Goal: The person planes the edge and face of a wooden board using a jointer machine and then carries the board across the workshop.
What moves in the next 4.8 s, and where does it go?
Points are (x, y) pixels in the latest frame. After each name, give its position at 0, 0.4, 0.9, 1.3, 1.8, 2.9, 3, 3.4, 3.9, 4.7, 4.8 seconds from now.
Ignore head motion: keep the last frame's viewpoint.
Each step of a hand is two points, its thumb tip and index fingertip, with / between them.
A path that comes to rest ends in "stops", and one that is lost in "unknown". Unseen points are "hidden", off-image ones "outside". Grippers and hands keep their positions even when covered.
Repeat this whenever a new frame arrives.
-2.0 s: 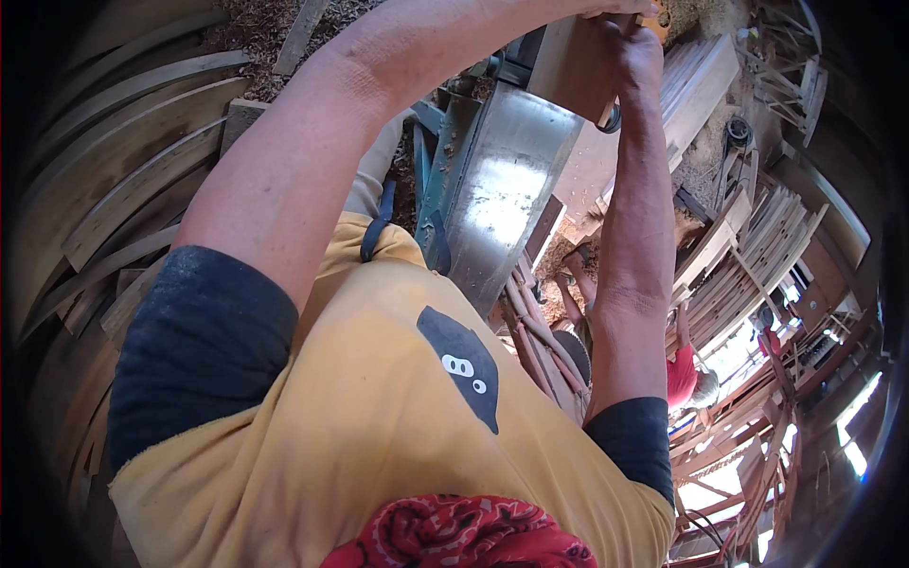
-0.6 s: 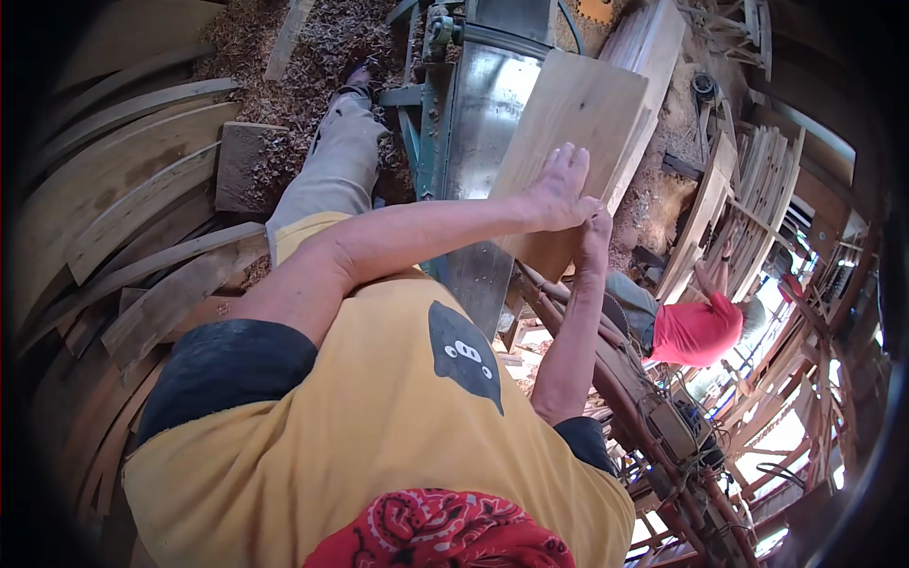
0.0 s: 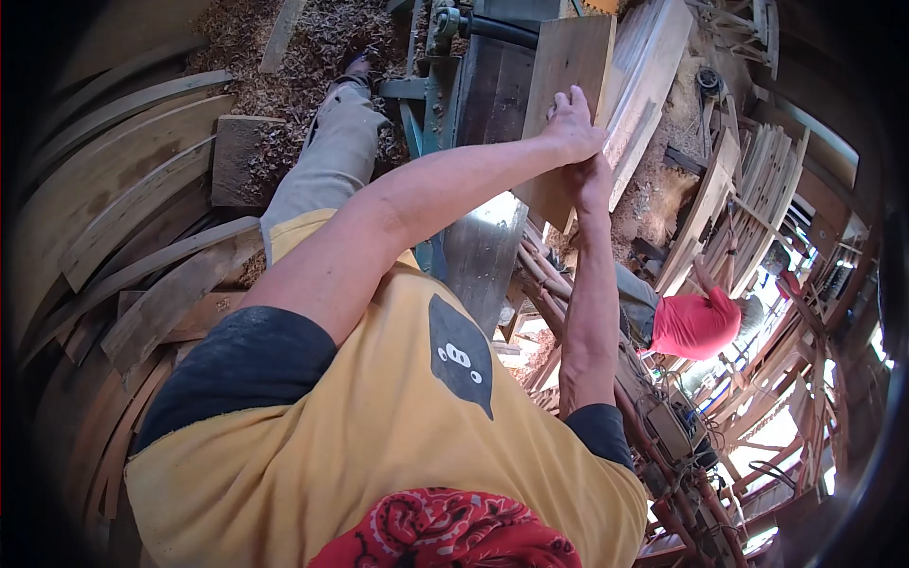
short rectangular wooden board: (567, 111) (566, 50) (582, 14) (553, 171) (567, 115) (583, 18) (583, 10) (605, 34) (564, 135) (580, 48) (583, 43)
left hand: (602, 126)/(564, 79) (609, 53)/(561, 16) (545, 6)/outside (587, 200)/(563, 141) (601, 133)/(572, 84) (438, 34)/(407, 6) (434, 35)/(403, 10) (505, 75)/(470, 33) (589, 173)/(561, 123) (572, 185)/(556, 127) (563, 209)/(558, 150)
right hand: (591, 135)/(574, 120) (570, 71)/(574, 66) (585, 38)/(598, 55) (556, 207)/(561, 197) (562, 146)/(569, 136) (592, 27)/(604, 41) (591, 18)/(603, 34) (608, 56)/(615, 73) (556, 179)/(560, 177) (586, 72)/(600, 91) (589, 63)/(603, 83)

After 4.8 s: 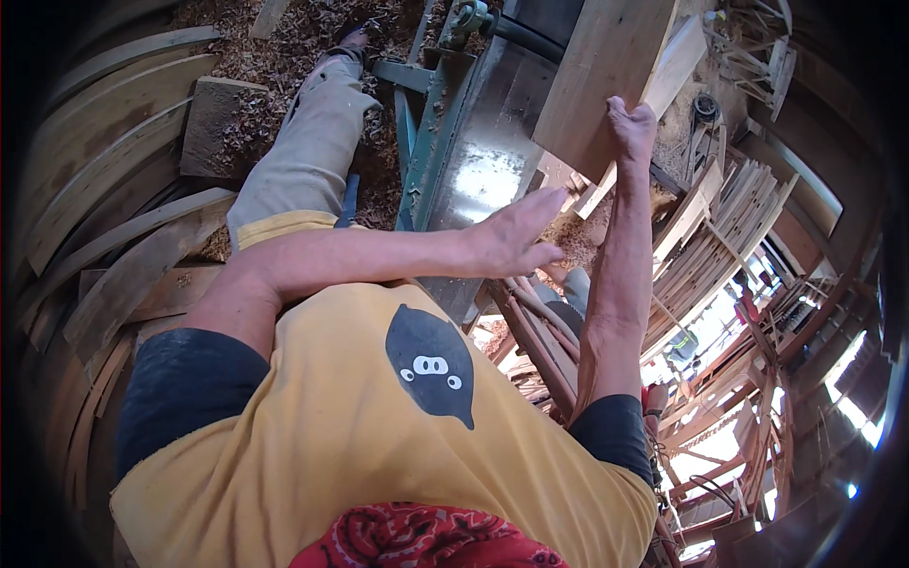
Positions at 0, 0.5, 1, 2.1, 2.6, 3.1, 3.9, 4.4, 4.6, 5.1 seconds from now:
short rectangular wooden board: (606, 68) (617, 35) outside (515, 168) (543, 109) (562, 46) outside outside (604, 7) (521, 163)
left hand: (558, 247)/(563, 185) (533, 241)/(538, 181) (523, 223)/(526, 160) (531, 215)/(520, 153) (573, 137)/(553, 81) (607, 55)/(581, 16) (361, 21)/(326, 7) (372, 11)/outside (467, 48)/(429, 1) (546, 190)/(527, 134)
right hand: (608, 90)/(616, 112) (624, 46)/(632, 65) (636, 6)/(639, 22) (500, 214)/(509, 213) (528, 142)/(534, 136) (559, 64)/(560, 68) outside/(609, 7) outside (611, 20)/(615, 43) (493, 205)/(511, 196)

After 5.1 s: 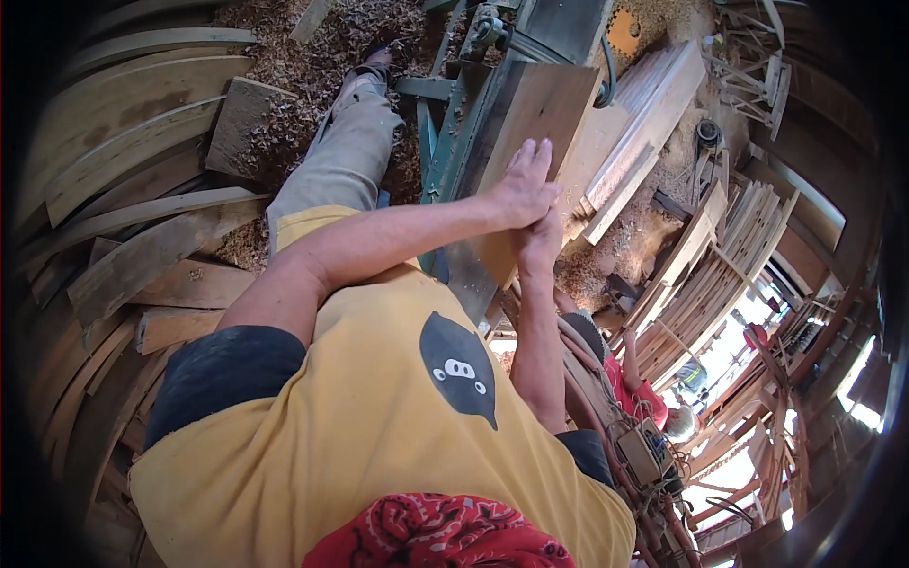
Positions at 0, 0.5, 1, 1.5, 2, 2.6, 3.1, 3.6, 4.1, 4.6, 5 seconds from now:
short rectangular wooden board: (535, 163) (560, 110) (566, 64) (585, 29) outside (593, 28) (610, 102) (552, 154) (532, 147) (545, 119) (555, 77)
left hand: (559, 185)/(541, 136) (594, 114)/(570, 74) (566, 30)/outside (393, 24)/(371, 10) (371, 55)/(345, 39) (351, 67)/(326, 50) (370, 82)/(346, 58) (519, 182)/(502, 130) (550, 175)/(534, 129) (566, 141)/(547, 100) (586, 91)/(564, 56)
right hand: (510, 203)/(526, 196) (551, 144)/(554, 133) (570, 74)/(575, 91) (593, 25)/(603, 45) outside/(615, 16) (651, 52)/(637, 48) (641, 140)/(629, 139) (542, 198)/(546, 201) (518, 179)/(530, 178) (533, 148)/(541, 147) (552, 97)/(557, 96)

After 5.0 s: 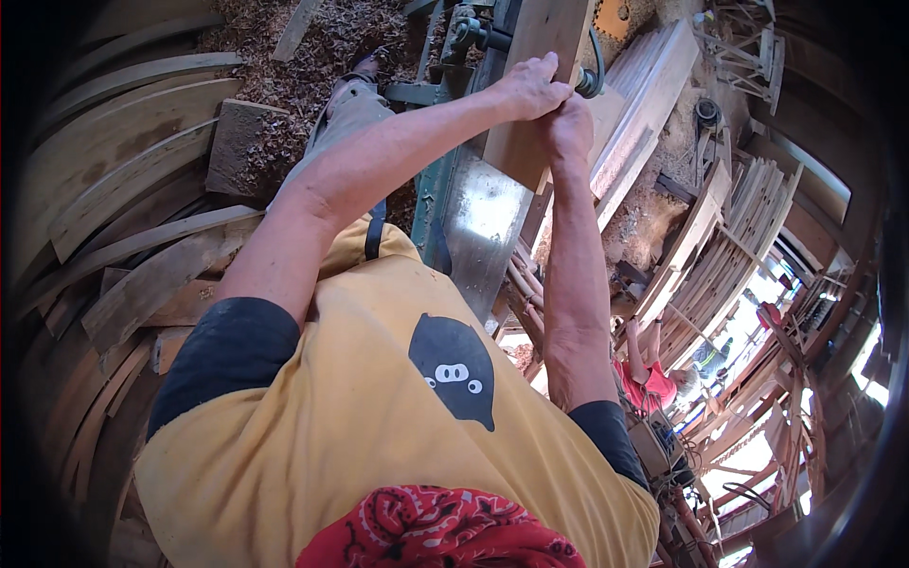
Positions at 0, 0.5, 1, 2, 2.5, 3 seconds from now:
short rectangular wooden board: (538, 74) (552, 40) (559, 16) (579, 9) (533, 284) (430, 407)
left hand: (571, 85)/(547, 51) (583, 26)/(560, 10) outside outside (724, 319)/(749, 315) outside
right hand: (538, 95)/(543, 93) (550, 35)/(559, 37) (566, 3)/(573, 6) (601, 19)/(593, 22) (519, 313)/(525, 320) (407, 430)/(409, 428)

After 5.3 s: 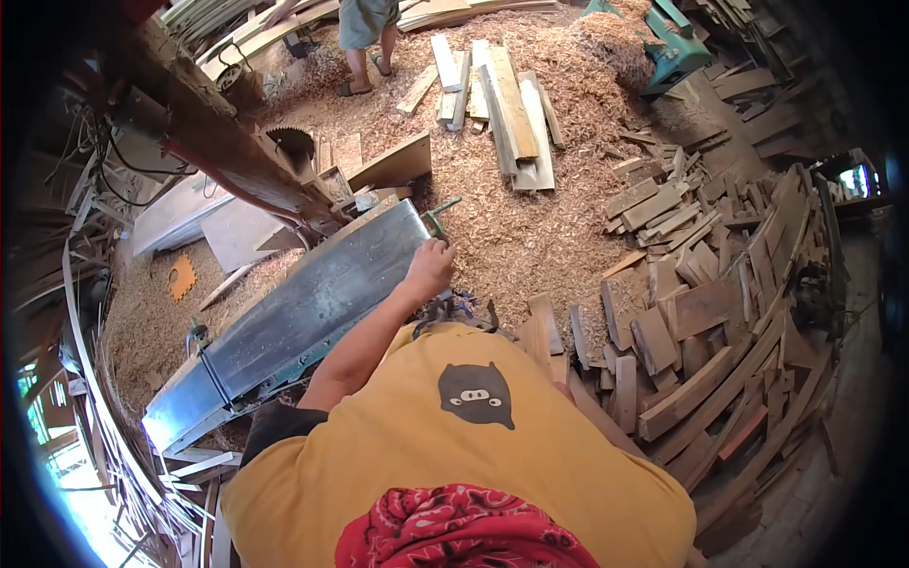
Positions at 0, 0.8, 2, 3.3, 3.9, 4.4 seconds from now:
short rectangular wooden board: (547, 362) (565, 333) (622, 250) (668, 184) (691, 158) (693, 153)
left hand: (446, 262)/(449, 246) (469, 252)/(472, 236) (511, 156)/(499, 164) (580, 83)/(568, 87) (591, 51)/(587, 54) (590, 58)/(581, 59)
right hand: (539, 385)/(546, 387) (569, 353)/(570, 358) (625, 266)/(622, 273) (672, 192)/(669, 199) (700, 164)/(695, 168) (702, 158)/(698, 164)

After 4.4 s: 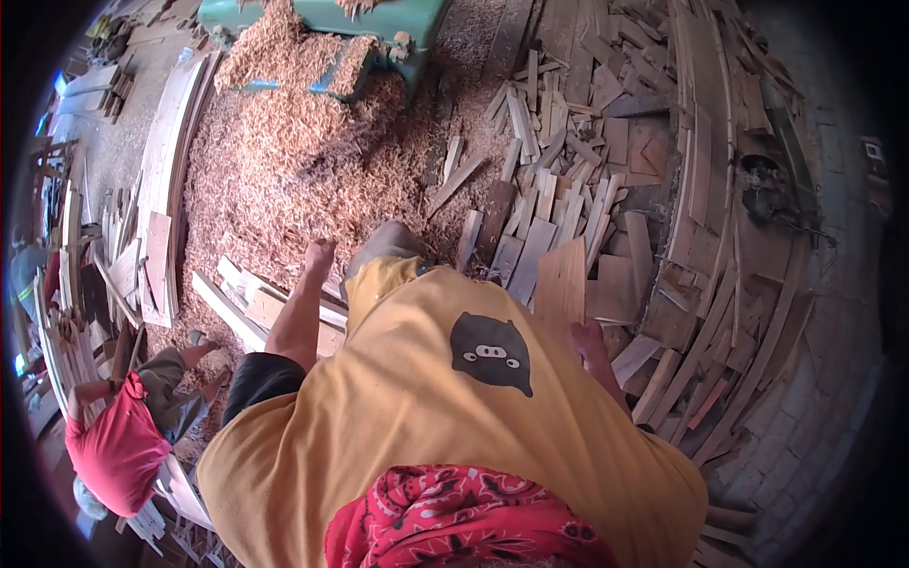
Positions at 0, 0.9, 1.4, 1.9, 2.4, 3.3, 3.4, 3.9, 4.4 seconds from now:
short rectangular wooden board: (560, 298) (577, 201) (582, 157) (620, 109) (584, 59) outside outside outside outside
left hand: (333, 235)/(328, 236) (445, 89)/(435, 78) (498, 12)/(489, 1) outside outside outside outside outside outside
right hand: (573, 321)/(570, 320) (534, 285)/(532, 287) (595, 187)/(591, 190) (629, 125)/(626, 126) (595, 71)/(592, 74) outside outside outside outside

